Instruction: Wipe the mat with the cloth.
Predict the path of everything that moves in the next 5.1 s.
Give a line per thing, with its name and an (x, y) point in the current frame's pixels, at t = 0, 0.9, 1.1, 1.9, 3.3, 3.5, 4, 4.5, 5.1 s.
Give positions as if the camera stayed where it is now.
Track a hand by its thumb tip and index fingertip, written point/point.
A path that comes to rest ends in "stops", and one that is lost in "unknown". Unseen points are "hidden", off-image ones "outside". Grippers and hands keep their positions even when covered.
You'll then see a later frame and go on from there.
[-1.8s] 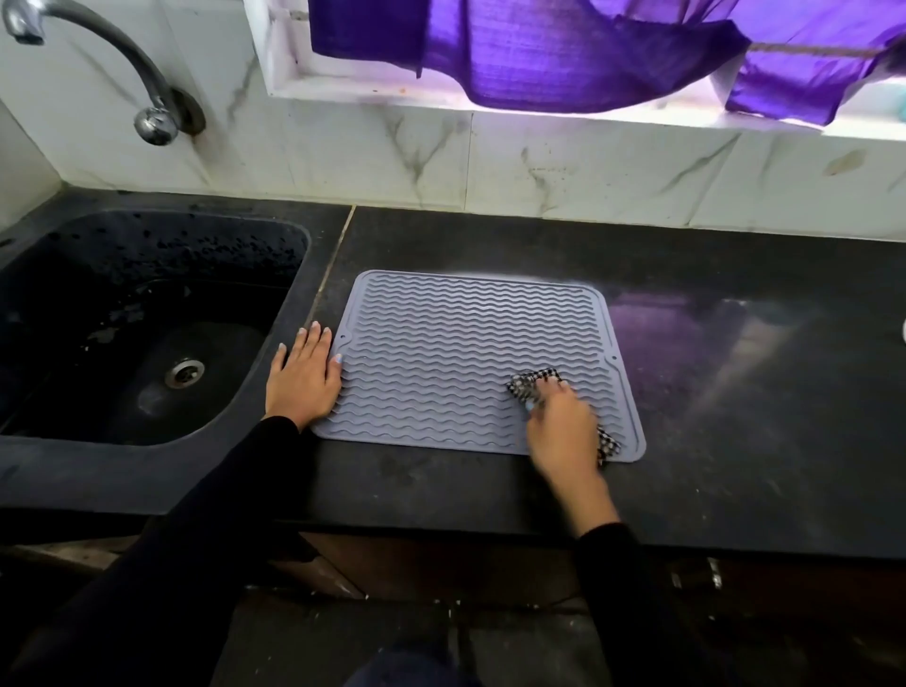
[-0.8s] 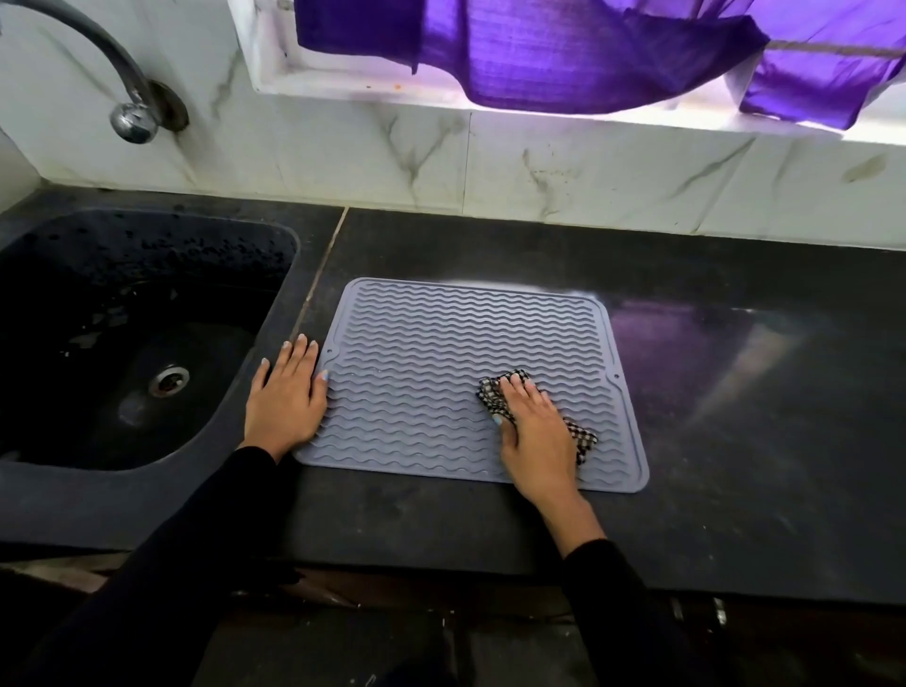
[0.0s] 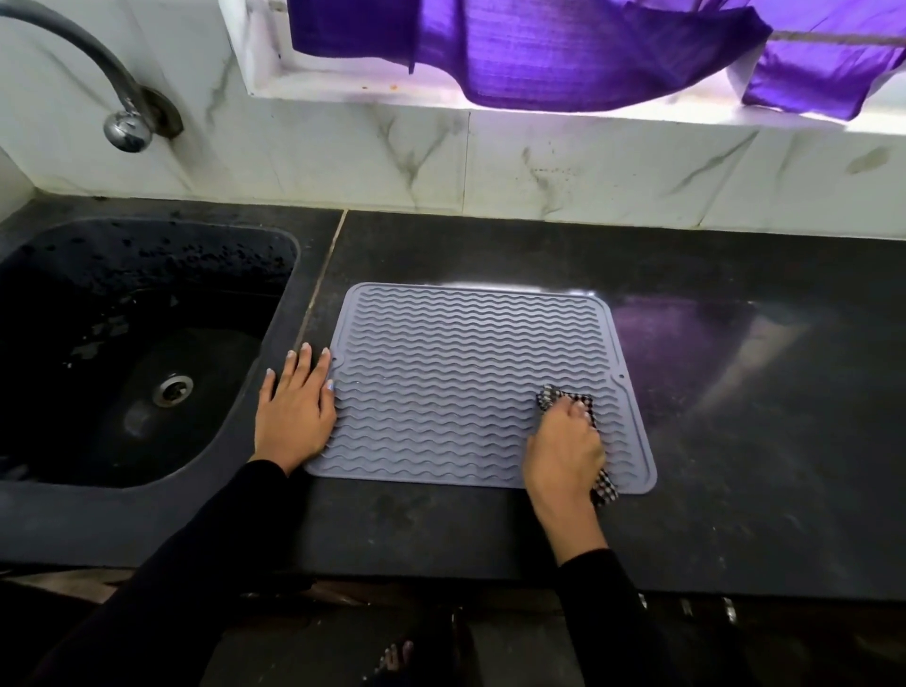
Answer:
black and white checkered cloth: (578, 436) (559, 426) (500, 415) (464, 428) (498, 378) (537, 384) (423, 383) (550, 367) (376, 388)
left hand: (327, 383)/(322, 352) (326, 383)/(321, 351) (324, 383)/(320, 350) (327, 387)/(330, 350) (322, 374)/(329, 347) (333, 361)/(337, 326) (336, 362)/(339, 329) (333, 359)/(336, 325) (329, 365)/(336, 328)
right hand: (551, 428)/(567, 404) (530, 411)/(545, 389) (471, 406)/(481, 386) (445, 417)/(456, 380) (498, 347)/(489, 353) (514, 377)/(529, 360) (399, 380)/(407, 346) (531, 350)/(537, 348) (367, 375)/(367, 370)

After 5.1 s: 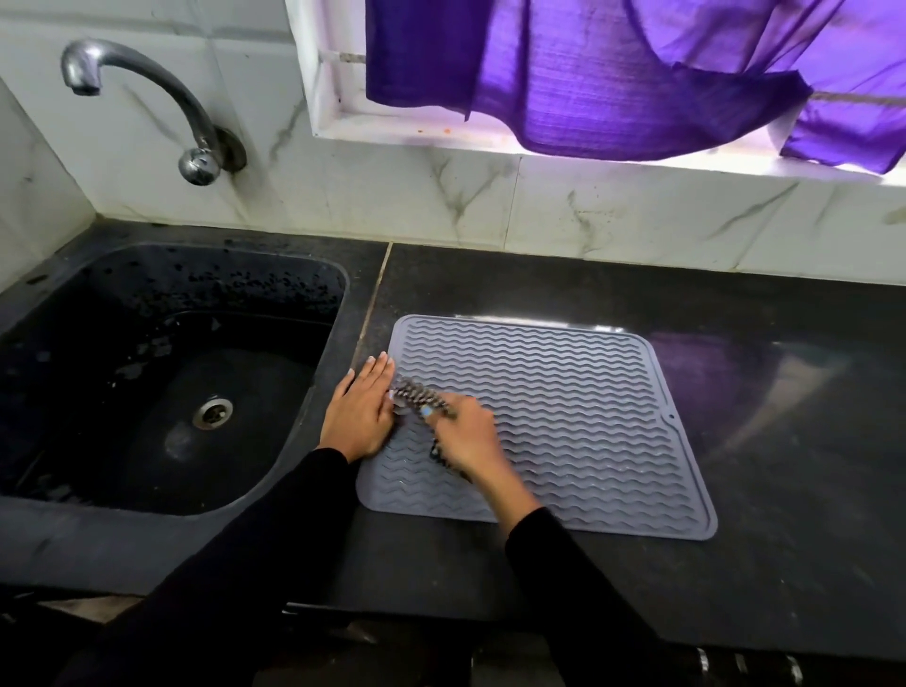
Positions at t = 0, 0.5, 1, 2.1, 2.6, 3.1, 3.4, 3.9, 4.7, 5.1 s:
black and white checkered cloth: (436, 422) (497, 433) (474, 395) (441, 450) (546, 453) (516, 436) (600, 445) (522, 433) (606, 448) (508, 433)
left hand: (387, 397)/(389, 359) (382, 394)/(388, 359) (372, 399)/(386, 363) (378, 411)/(379, 373) (382, 407)/(381, 376) (383, 396)/(379, 362) stops
right hand: (429, 409)/(426, 404) (482, 421)/(484, 389) (466, 392)/(459, 377) (430, 455)/(410, 426) (550, 452)/(535, 434) (511, 440)/(493, 404) (607, 441)/(595, 428) (521, 468)/(500, 433) (587, 439)/(601, 418) (508, 416)/(493, 413)

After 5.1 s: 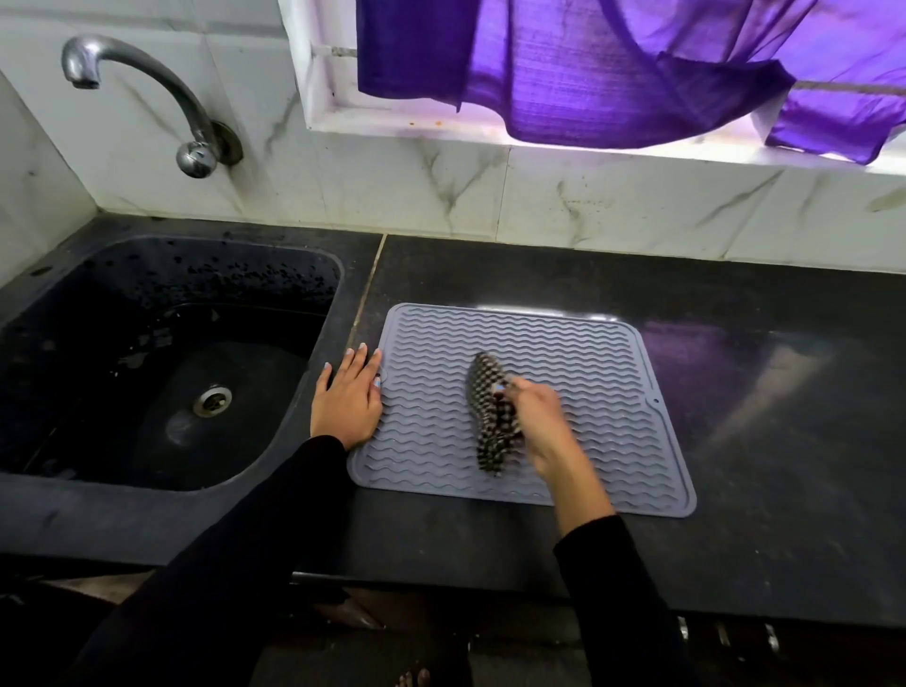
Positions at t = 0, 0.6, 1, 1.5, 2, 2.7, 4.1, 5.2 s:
black and white checkered cloth: (493, 411) (447, 427) (570, 362) (506, 377) (550, 345) (494, 328) (435, 398) (590, 404)
left hand: (374, 380)/(375, 349) (373, 380)/(374, 349) (384, 362)/(378, 332) (394, 360)/(387, 329) (385, 357)/(387, 332) (383, 357)/(385, 328) (375, 358)/(378, 328) (384, 370)/(378, 340)
right hand: (493, 394)/(478, 392) (438, 420)/(438, 396) (575, 346)/(579, 330) (482, 370)/(492, 339) (534, 325)/(539, 319) (485, 317)/(485, 316) (428, 385)/(414, 376) (573, 399)/(581, 368)

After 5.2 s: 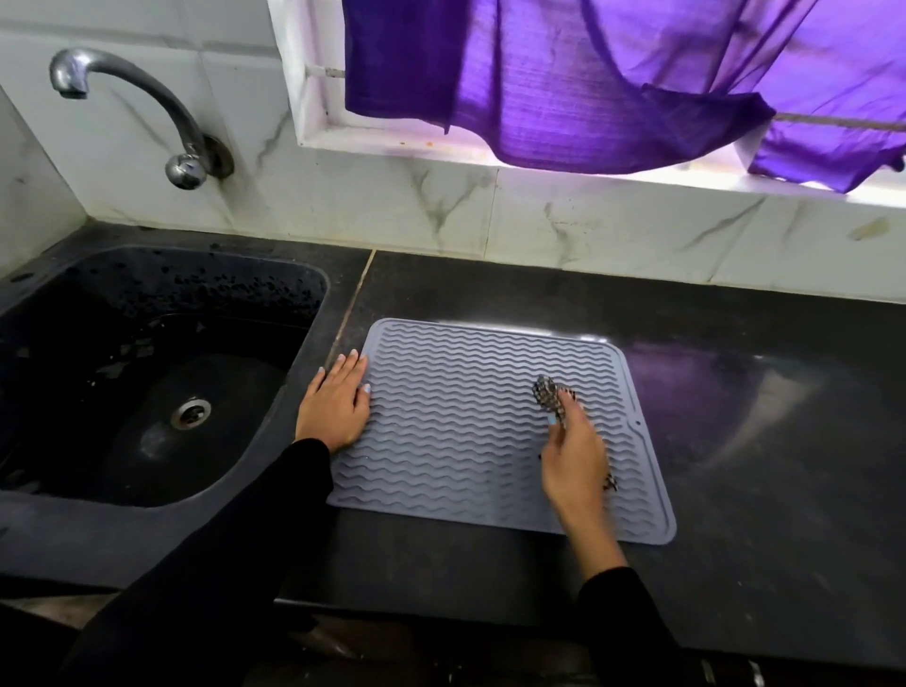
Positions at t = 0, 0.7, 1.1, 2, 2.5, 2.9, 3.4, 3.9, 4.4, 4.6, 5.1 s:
black and white checkered cloth: (571, 426) (562, 400) (549, 459) (599, 451) (586, 445) (590, 432) (602, 451) (631, 406) (581, 411) (597, 394) (534, 446)
right hand: (553, 421)/(562, 390) (562, 400)/(563, 375) (527, 461)/(536, 418) (579, 441)/(579, 409) (561, 434)/(574, 395) (579, 420)/(574, 396) (569, 448)/(591, 414) (631, 387)/(622, 379) (565, 399)/(565, 382) (597, 376)/(581, 375) (501, 443)/(521, 403)

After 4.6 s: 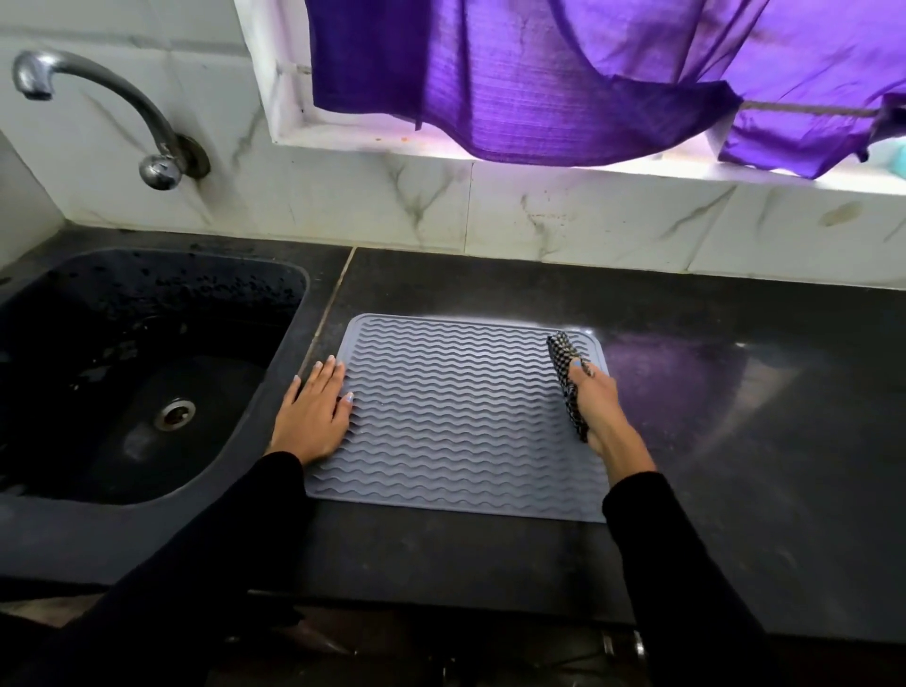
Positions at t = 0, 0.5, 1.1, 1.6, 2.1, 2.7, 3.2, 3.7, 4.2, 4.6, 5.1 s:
black and white checkered cloth: (571, 380) (508, 432) (445, 435) (455, 400) (409, 430) (389, 421) (401, 386) (377, 442) (464, 418) (491, 392) (500, 429)
left hand: (346, 391)/(339, 359) (347, 393)/(336, 359) (338, 389)/(335, 359) (332, 389)/(334, 358) (330, 392)/(334, 354) (326, 395)/(333, 356) (322, 396)/(333, 357) (320, 395)/(333, 359) (326, 390)/(338, 359) stops
right hand: (570, 363)/(555, 362) (475, 430)/(496, 391) (407, 440)/(432, 399) (452, 382)/(435, 381) (380, 431)/(391, 388) (357, 437)/(377, 400) (398, 376)/(389, 367) (348, 454)/(350, 420) (434, 407)/(455, 379) (489, 372)/(480, 364) (474, 415)/(484, 386)

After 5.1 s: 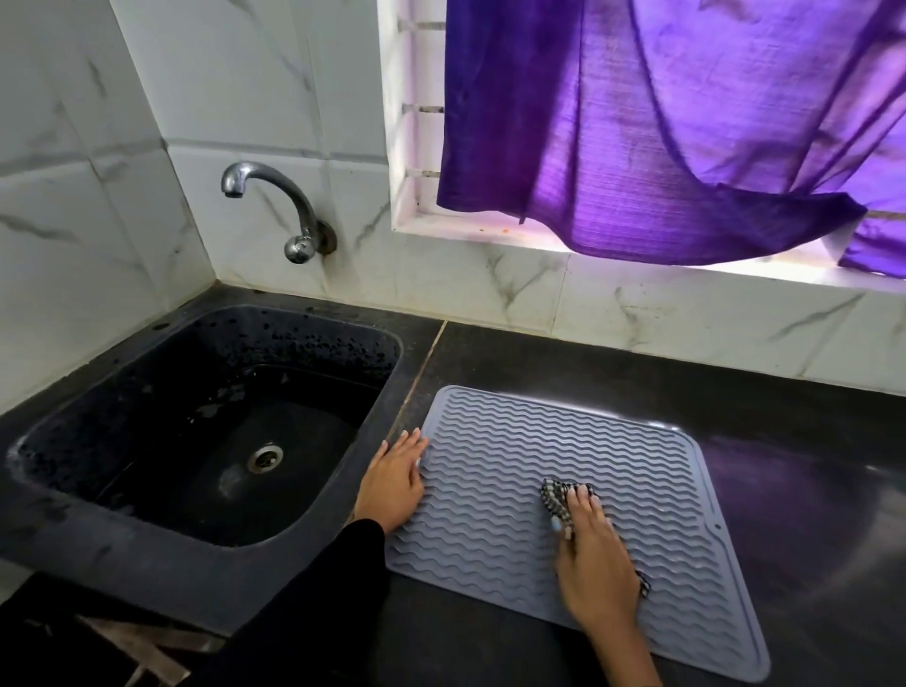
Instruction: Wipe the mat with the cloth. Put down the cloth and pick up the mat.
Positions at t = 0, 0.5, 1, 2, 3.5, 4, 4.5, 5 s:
black and white checkered cloth: (587, 533) (598, 551) (657, 509) (672, 545) (471, 474) (166, 396) (208, 335) (220, 291)
left hand: (411, 457)/(424, 428) (409, 459)/(425, 433) (409, 461)/(425, 437) (410, 462)/(424, 436) (387, 486)/(396, 488) (166, 366)/(177, 370) (204, 342)/(199, 332) (212, 293)/(205, 283)
right hand: (560, 513)/(571, 480) (553, 552)/(571, 533) (662, 501)/(662, 480) (625, 519)/(673, 488) (485, 436)/(444, 415) (158, 402)/(169, 396) (223, 337)/(207, 335) (235, 295)/(235, 292)

